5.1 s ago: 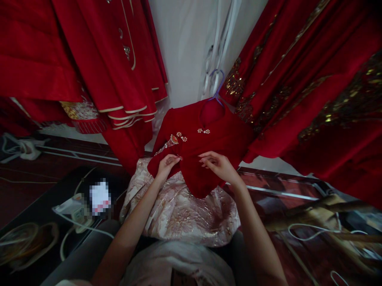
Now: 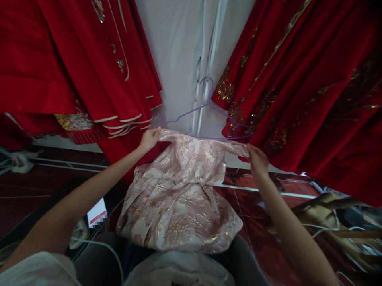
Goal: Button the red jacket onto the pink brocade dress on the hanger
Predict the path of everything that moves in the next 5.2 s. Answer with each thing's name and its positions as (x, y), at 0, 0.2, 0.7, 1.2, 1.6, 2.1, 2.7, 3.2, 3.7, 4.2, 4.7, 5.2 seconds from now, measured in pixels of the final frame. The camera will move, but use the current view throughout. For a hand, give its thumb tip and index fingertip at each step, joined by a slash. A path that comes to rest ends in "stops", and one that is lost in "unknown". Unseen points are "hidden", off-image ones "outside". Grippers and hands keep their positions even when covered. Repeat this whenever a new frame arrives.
red jacket with pearl buttons: (152, 154) (152, 154) (152, 154) (152, 154) (152, 154) (152, 154) (152, 154) (152, 154) (152, 154) (155, 152) (159, 150) (163, 151)
pink brocade dress: (184, 192) (183, 199) (186, 201) (185, 202) (184, 202) (184, 200) (184, 194) stops
left hand: (161, 128)/(163, 135) (175, 149)/(178, 150) (204, 149)/(204, 151) (204, 149)/(206, 151) (203, 148)/(205, 151) (205, 148)/(207, 151) (166, 131)/(168, 134) (162, 135)/(162, 137) (164, 128)/(165, 127) (165, 132)/(167, 132) (162, 140)/(163, 141) unknown
right hand: (248, 145)/(248, 145) (232, 157)/(231, 156) (228, 142)/(226, 142) (258, 140)/(255, 141) (253, 137)/(251, 140) (243, 125)/(241, 127) (241, 118)/(240, 123) (241, 119)/(241, 123) (241, 119)/(240, 123) (241, 119)/(240, 124) (244, 116)/(243, 121) (245, 115)/(245, 121)

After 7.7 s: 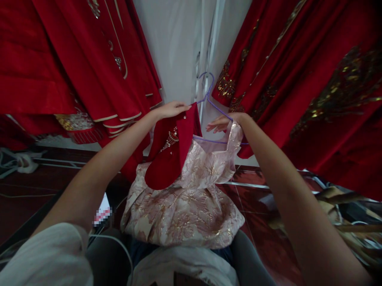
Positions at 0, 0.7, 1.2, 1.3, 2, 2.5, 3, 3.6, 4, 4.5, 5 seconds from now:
red jacket with pearl buttons: (173, 145) (176, 145) (185, 139) (185, 139) (186, 142) (192, 141) (202, 128) (196, 137) stops
purple wire hanger: (208, 108) (205, 109) (208, 108) (208, 108) (208, 108) (207, 99) stops
left hand: (190, 109)/(190, 110) (194, 111)/(188, 112) (191, 118)/(188, 110) (192, 119)/(188, 110) (199, 119)/(189, 113) (197, 113)/(187, 110) (182, 124)/(182, 117) (189, 141)/(189, 141) (189, 141)/(186, 136) (195, 145)/(195, 142) (195, 143)/(195, 145)
right hand: (208, 125)/(207, 128) (208, 122)/(209, 115) (261, 121)/(258, 114) (264, 124)/(260, 118) (242, 137)/(246, 131) (204, 142)/(204, 136) (204, 147)/(207, 144) (196, 142)/(201, 140) (195, 142)/(197, 138) (197, 140)/(198, 137) (196, 141)/(196, 135)

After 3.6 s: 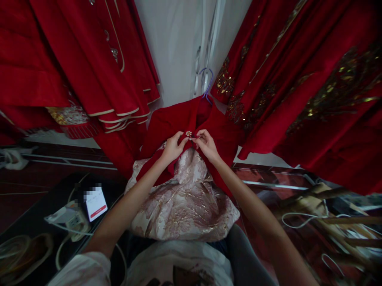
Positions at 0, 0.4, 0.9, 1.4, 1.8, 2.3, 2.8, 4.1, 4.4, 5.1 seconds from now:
red jacket with pearl buttons: (194, 133) (194, 133) (194, 133) (194, 134) (194, 136) (193, 136) (198, 143) (192, 144) stops
left hand: (187, 138)/(188, 137) (188, 137)/(185, 132) (193, 141)/(193, 139) (193, 140)/(194, 141) (193, 150)/(189, 136) (188, 153)/(188, 153) (203, 149)/(203, 146) (178, 144)/(176, 139) (178, 142)/(177, 138) (177, 140)/(175, 136)
right hand: (194, 138)/(199, 136) (194, 138)/(196, 135) (195, 136)/(197, 134) (195, 137)/(195, 131) (201, 150)/(202, 133) (236, 143)/(233, 147) (222, 148)/(223, 146) (185, 148)/(189, 146) (180, 140)/(181, 138) (181, 141)/(181, 139)

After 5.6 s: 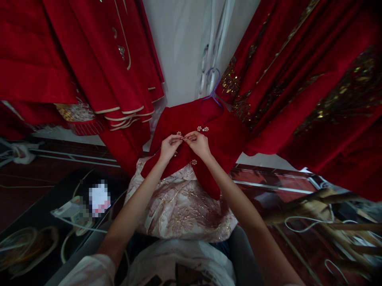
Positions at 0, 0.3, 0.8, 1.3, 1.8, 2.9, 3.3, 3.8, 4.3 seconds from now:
left hand: (182, 141)/(181, 137) (184, 140)/(182, 136) (181, 138)/(181, 136) (181, 168)/(177, 159) (186, 170)/(185, 164) (180, 164)/(180, 160) (180, 164)/(179, 161) (177, 164)/(177, 159) (182, 162)/(180, 161)
right hand: (186, 139)/(186, 137) (186, 138)/(185, 137) (186, 137)/(185, 136) (194, 164)/(197, 158) (203, 162)/(207, 158) (185, 162)/(183, 159) (184, 162)/(181, 160) (196, 153)/(194, 152) (197, 153)/(194, 152)

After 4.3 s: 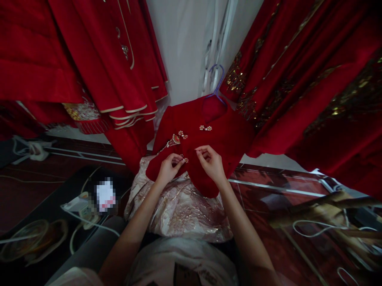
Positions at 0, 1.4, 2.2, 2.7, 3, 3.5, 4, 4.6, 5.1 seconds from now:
red jacket with pearl buttons: (200, 143) (201, 144) (199, 146) (205, 113) (205, 116) (205, 126) (170, 141) stops
pink brocade dress: (181, 208) (181, 208) (181, 208) (192, 184) (191, 184) (192, 184) (193, 181) (191, 191) (189, 191)
purple wire hanger: (217, 91) (217, 91) (217, 91) (217, 91) (217, 91) (217, 91) (217, 91) (217, 101) (218, 101)
left hand: (185, 161)/(183, 160) (205, 131)/(206, 128) (198, 125)/(195, 125) (186, 108)/(185, 105) (179, 115)/(176, 111) (177, 111)/(175, 117) (167, 110)/(166, 121) (205, 137)/(203, 137) (207, 143)/(205, 142)
right hand: (199, 152)/(196, 151) (204, 151)/(201, 150) (204, 114)/(216, 116) (236, 118)/(241, 116) (240, 118)/(240, 122) (257, 112)/(257, 126) (264, 127)/(260, 128) (233, 133)/(232, 134) (272, 137)/(271, 141)

